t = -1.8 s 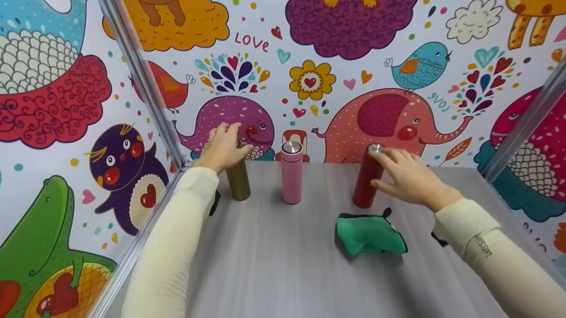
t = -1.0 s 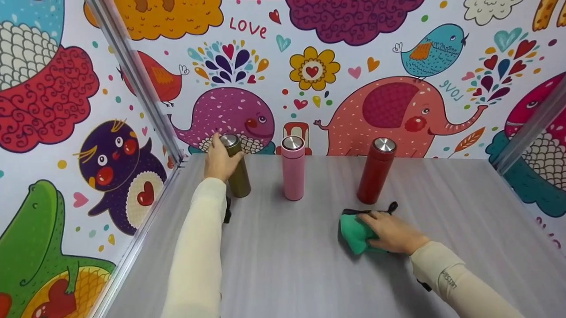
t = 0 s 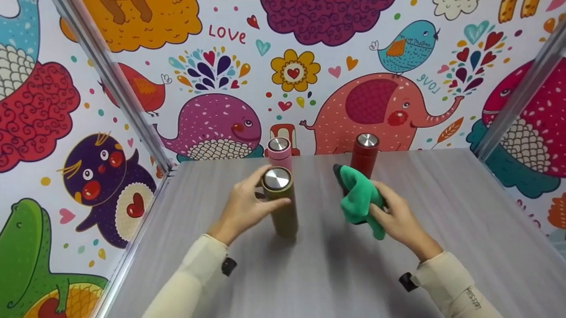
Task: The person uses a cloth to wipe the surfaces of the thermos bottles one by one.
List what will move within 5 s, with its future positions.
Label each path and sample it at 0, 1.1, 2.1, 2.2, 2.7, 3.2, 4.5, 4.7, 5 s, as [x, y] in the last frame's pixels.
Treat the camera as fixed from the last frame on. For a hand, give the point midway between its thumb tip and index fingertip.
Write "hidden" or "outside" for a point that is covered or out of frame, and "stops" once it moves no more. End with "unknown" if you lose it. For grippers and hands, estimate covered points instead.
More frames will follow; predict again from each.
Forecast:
gold thermos bottle: [281, 204] [323, 231] [323, 230] [322, 231] [320, 232] [320, 225] [317, 228] [316, 229] [317, 223]
green cloth with black trim: [359, 198] [344, 219] [338, 248] [338, 246] [338, 202] [335, 230] [331, 203] [332, 210] [330, 235]
left hand: [282, 186] [326, 212] [325, 220] [323, 219] [314, 217] [317, 213] [312, 216] [310, 212] [318, 217]
right hand: [364, 197] [343, 218] [337, 237] [337, 234] [338, 204] [333, 228] [331, 205] [329, 214] [327, 233]

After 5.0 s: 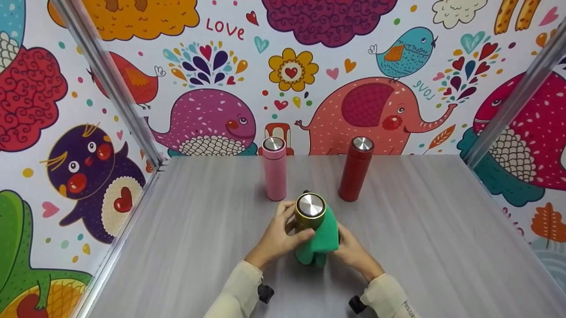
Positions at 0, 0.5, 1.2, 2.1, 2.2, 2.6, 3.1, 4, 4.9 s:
green cloth with black trim: [322, 238] [319, 243] [320, 209] [316, 243] [317, 243] [326, 212] [326, 210] [320, 242] [319, 229]
left hand: [310, 219] [307, 219] [301, 214] [303, 219] [302, 219] [301, 217] [301, 217] [307, 223] [295, 226]
right hand: [318, 234] [317, 239] [320, 212] [315, 237] [315, 234] [325, 209] [323, 211] [319, 237] [315, 227]

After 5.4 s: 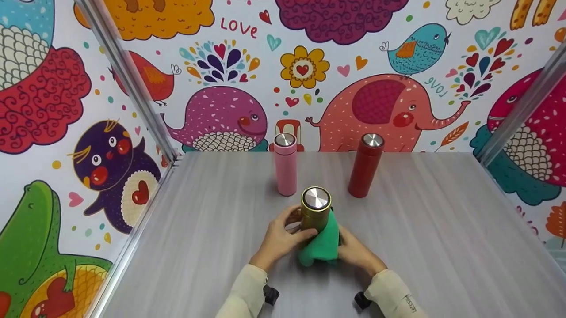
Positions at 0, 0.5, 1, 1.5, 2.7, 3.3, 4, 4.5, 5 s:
gold thermos bottle: [314, 220] [314, 222] [314, 222] [314, 222] [309, 237] [310, 231] [309, 239] [308, 245] [309, 239]
green cloth with black trim: [323, 241] [333, 212] [330, 218] [324, 244] [329, 214] [324, 210] [320, 215] [311, 215] [319, 220]
right hand: [320, 239] [328, 214] [326, 217] [320, 245] [319, 224] [327, 212] [306, 225] [312, 217] [322, 223]

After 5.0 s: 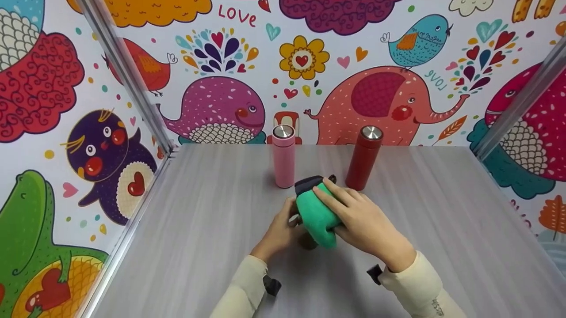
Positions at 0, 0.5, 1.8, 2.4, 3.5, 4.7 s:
gold thermos bottle: [307, 231] [297, 208] [266, 195] [268, 203] [260, 197] [252, 192]
green cloth with black trim: [317, 212] [349, 221] [328, 233] [329, 222] [319, 229] [324, 231]
left hand: [308, 213] [286, 205] [246, 200] [248, 206] [240, 204] [233, 200]
right hand: [320, 215] [356, 215] [334, 226] [328, 211] [325, 222] [330, 225]

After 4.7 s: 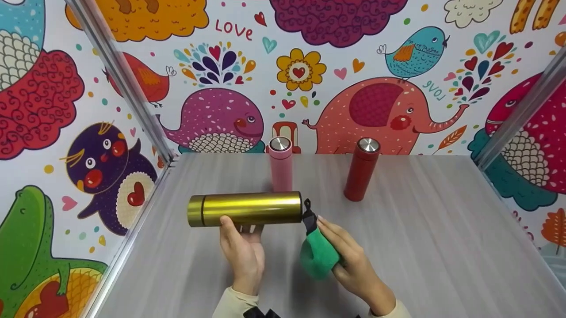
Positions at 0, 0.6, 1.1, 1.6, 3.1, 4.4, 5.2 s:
gold thermos bottle: [245, 208] [202, 154] [206, 156] [212, 166] stops
pink thermos bottle: [281, 168] [281, 168] [281, 168] [281, 168] [281, 168] [290, 182] [309, 218]
green cloth with black trim: [318, 247] [335, 244] [346, 242] [343, 244] [356, 247] [360, 249] [356, 226]
left hand: [227, 216] [189, 154] [203, 153] [209, 161] [240, 208] [290, 165] [312, 205]
right hand: [325, 241] [341, 239] [354, 239] [348, 238] [365, 244] [367, 243] [365, 225]

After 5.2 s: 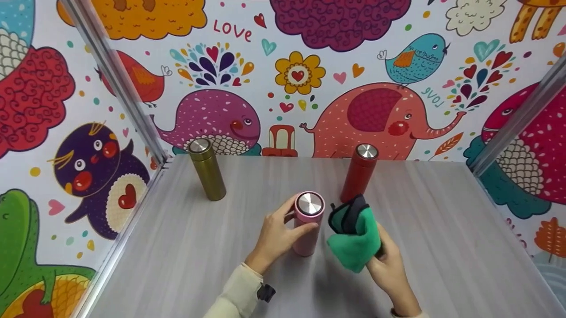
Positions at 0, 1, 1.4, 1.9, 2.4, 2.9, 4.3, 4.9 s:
green cloth with black trim: [355, 235] [320, 218] [320, 232] [317, 244] [325, 215] [320, 218] [324, 219] [319, 217]
left hand: [310, 213] [306, 212] [307, 214] [306, 217] [304, 214] [302, 215] [302, 216] [297, 214]
right hand: [363, 234] [322, 217] [322, 230] [316, 240] [325, 214] [320, 216] [324, 214] [318, 216]

